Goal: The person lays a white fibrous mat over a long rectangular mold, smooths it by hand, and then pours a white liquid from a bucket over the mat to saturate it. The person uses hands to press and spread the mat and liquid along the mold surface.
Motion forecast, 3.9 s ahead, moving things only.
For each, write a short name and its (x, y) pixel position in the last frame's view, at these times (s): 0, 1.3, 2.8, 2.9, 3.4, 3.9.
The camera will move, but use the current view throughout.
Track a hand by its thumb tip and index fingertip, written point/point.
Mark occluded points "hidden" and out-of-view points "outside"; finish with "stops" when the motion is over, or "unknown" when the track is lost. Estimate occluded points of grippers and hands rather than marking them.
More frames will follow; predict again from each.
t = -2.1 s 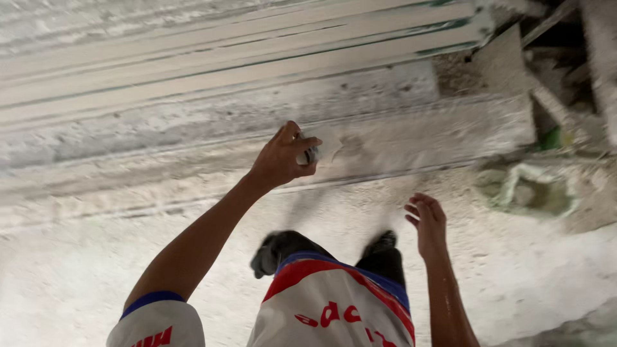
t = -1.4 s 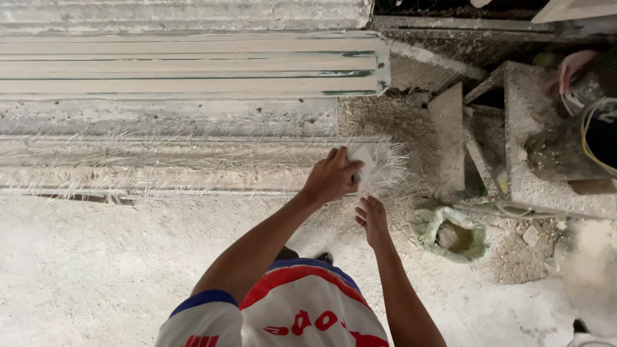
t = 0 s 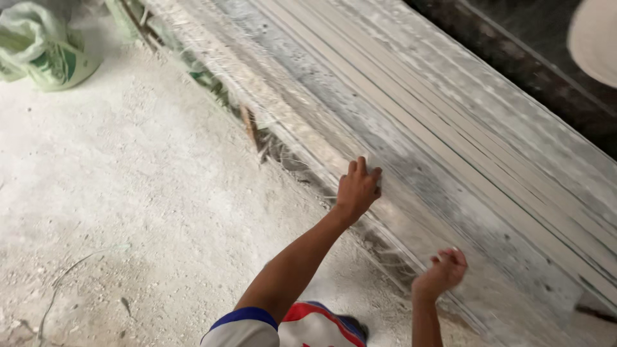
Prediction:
small rectangular plastic scoop: (370, 173) outside outside stops
left hand: (383, 194)/(381, 172) outside outside outside outside (136, 3)/outside
right hand: (452, 257)/(456, 256) (254, 53)/(257, 49) outside outside outside (179, 12)/(182, 0)

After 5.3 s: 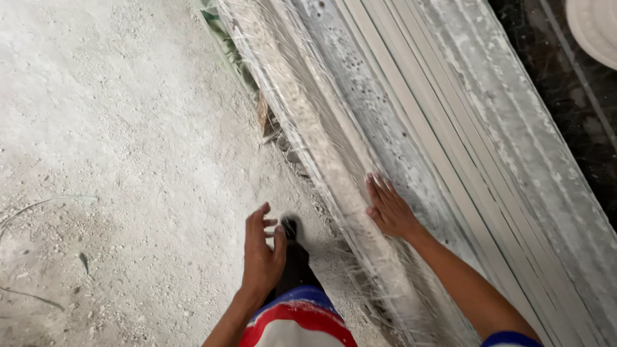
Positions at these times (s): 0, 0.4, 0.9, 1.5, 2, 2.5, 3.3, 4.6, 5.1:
left hand: (281, 228)/(269, 205) outside/(334, 329) outside outside outside outside outside (323, 299)/(305, 273) (278, 201)/(260, 182)
right hand: (369, 205)/(370, 177) (431, 321)/(428, 287) outside outside outside outside outside (333, 209)/(345, 181) (293, 146)/(301, 117)

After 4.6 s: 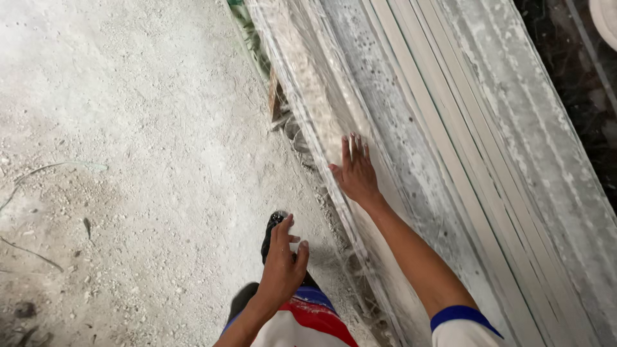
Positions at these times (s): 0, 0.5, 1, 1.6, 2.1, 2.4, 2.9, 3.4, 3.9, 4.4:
left hand: (306, 242)/(291, 214) (274, 137)/(257, 115) (236, 51)/(224, 30) outside outside outside outside outside outside outside
right hand: (330, 165)/(347, 136) (298, 96)/(311, 66) (288, 34)/(300, 6) outside outside outside outside outside outside outside

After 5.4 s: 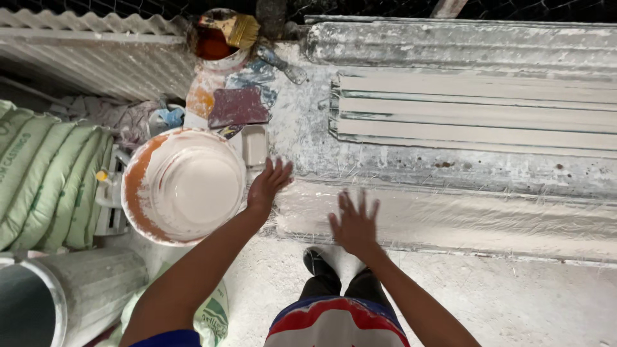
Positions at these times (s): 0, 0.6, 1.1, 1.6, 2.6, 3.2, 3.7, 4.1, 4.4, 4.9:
left hand: (261, 194)/(292, 176) (381, 200)/(412, 196) (419, 203)/(436, 194) (468, 217)/(485, 210) (430, 219)/(457, 210) (518, 227)/(531, 218) outside outside outside outside
right hand: (330, 213)/(342, 192) (433, 222)/(455, 214) (439, 228)/(457, 218) (460, 238)/(481, 226) (490, 246)/(512, 236) (536, 246)/(561, 238) outside outside outside outside

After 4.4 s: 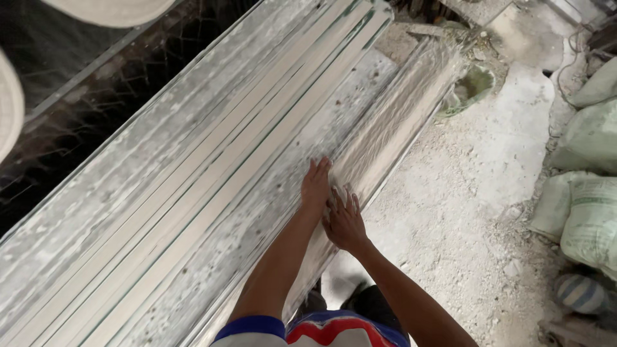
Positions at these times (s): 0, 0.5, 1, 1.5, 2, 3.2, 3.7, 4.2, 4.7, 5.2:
left hand: (321, 188)/(328, 168) (350, 137)/(358, 121) (384, 97)/(390, 83) (420, 66)/(418, 56) (430, 58)/(436, 49) (394, 131)/(373, 134) (409, 107)/(390, 108) (453, 44)/(430, 41) (419, 48)/(415, 49) (416, 54)/(412, 59)
right hand: (325, 217)/(330, 196) (375, 156)/(371, 140) (437, 84)/(436, 82) (444, 51)/(439, 49) (425, 50)/(422, 53) (352, 126)/(333, 116) (416, 65)/(413, 63) (395, 47)/(401, 57) (421, 37)/(415, 50) (427, 49)/(410, 50)

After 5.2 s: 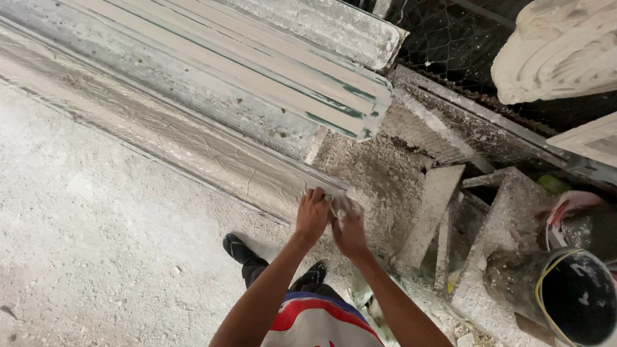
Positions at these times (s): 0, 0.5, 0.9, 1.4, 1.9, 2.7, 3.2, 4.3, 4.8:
left hand: (332, 205)/(328, 203) (322, 206)/(318, 201) (340, 214)/(337, 197) (321, 265)/(319, 249) (319, 245)/(311, 229) (292, 228)/(281, 216) (214, 196)/(204, 187) (88, 116)/(76, 107) (58, 98)/(49, 94)
right hand: (334, 213)/(336, 197) (343, 212)/(344, 200) (357, 210)/(374, 200) (322, 232)/(321, 198) (358, 191)/(363, 172) (289, 213)/(283, 187) (212, 175)/(203, 152) (95, 103)/(77, 82) (56, 87)/(40, 66)

